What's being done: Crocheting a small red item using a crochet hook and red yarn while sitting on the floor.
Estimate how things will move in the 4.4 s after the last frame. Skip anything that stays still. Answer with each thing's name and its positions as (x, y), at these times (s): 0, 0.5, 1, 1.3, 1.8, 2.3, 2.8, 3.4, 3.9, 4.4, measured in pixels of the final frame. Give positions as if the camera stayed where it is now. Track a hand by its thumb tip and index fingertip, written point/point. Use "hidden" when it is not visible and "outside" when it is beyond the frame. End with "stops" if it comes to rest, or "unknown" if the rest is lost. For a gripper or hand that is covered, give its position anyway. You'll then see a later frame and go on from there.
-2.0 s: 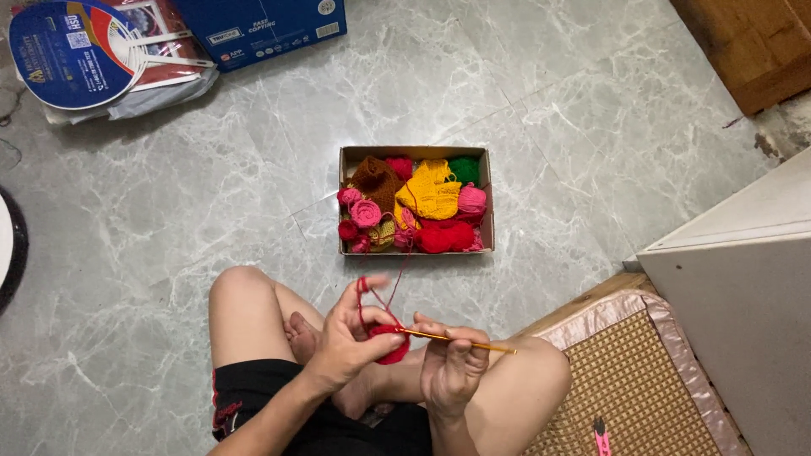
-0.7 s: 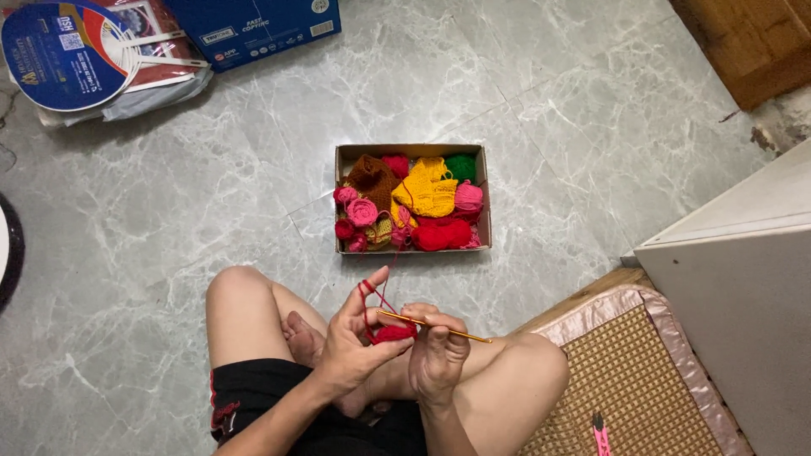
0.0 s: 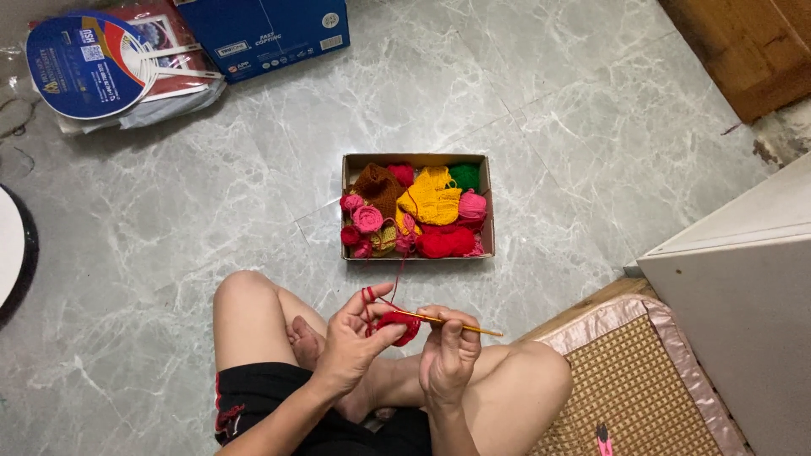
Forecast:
gold crochet hook: (449, 323) (424, 334) (461, 330) (468, 342) (471, 354) (468, 401) (470, 408) (478, 415) (457, 432) (448, 442)
small red crochet piece with its yarn: (398, 328) (396, 334) (398, 343) (398, 343) (409, 351) (412, 363) (401, 383) (388, 401) (407, 382) (405, 378)
left hand: (398, 332)/(391, 286) (398, 338)/(383, 276) (396, 347)/(392, 297) (398, 350)/(395, 300) (407, 354)/(404, 325) (408, 362)/(407, 351) (396, 389)/(384, 376) (384, 399)/(366, 384) (409, 378)/(394, 366) (408, 371)/(397, 358)
right hand: (453, 325)/(444, 317) (412, 339)/(414, 331) (473, 333)/(459, 324) (473, 347)/(459, 336) (478, 359)/(464, 345) (466, 412)/(465, 381) (485, 427)/(471, 403) (485, 427)/(458, 405) outside/(460, 438) outside/(447, 442)

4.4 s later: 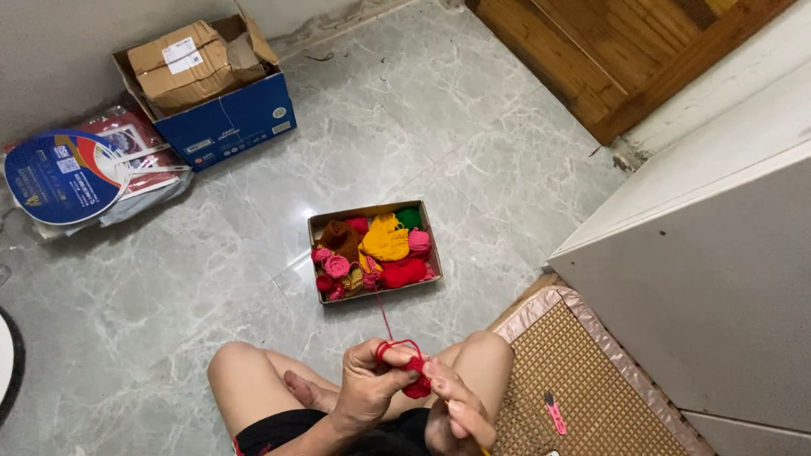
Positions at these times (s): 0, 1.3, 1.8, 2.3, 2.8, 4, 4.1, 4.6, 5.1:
gold crochet hook: (456, 414) (459, 424) (471, 402) (435, 370) (438, 372) (442, 361) (457, 361) (466, 370) (451, 368)
small red crochet piece with its yarn: (417, 379) (398, 395) (395, 400) (407, 373) (405, 374) (406, 372) (432, 384) (454, 405) (408, 366)
left hand: (416, 376)/(407, 367) (404, 395)/(402, 332) (395, 400)/(411, 360) (408, 373)/(402, 320) (408, 368)/(397, 297) (396, 372)/(407, 350) (388, 362)/(392, 355) (381, 362)/(385, 294) (417, 391)/(394, 296)
right hand: (463, 438)/(455, 414) (456, 436)/(451, 417) (483, 403)/(468, 395) (423, 375)/(424, 364) (436, 375)/(435, 369) (461, 364)/(451, 358) (469, 360)/(460, 355) (480, 367)/(467, 364) (455, 374)/(449, 363)

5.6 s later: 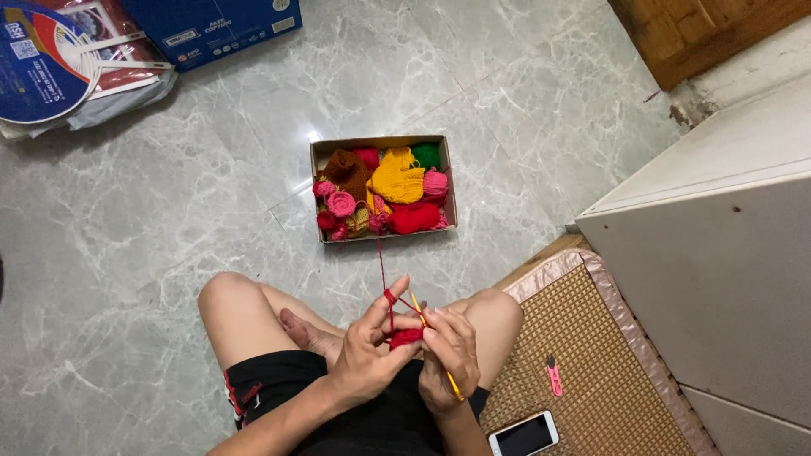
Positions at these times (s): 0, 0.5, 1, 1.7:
gold crochet hook: (436, 346) (458, 345) (477, 361) (486, 384)
small red crochet piece with its yarn: (407, 339) (414, 350) (414, 355) (407, 353)
left hand: (417, 348)/(406, 279) (420, 360)/(421, 310) (416, 364)/(423, 323) (408, 357)/(417, 327)
right hand: (418, 341)/(425, 334) (475, 349)/(459, 339) (492, 368)/(474, 357) (476, 386)/(463, 371)

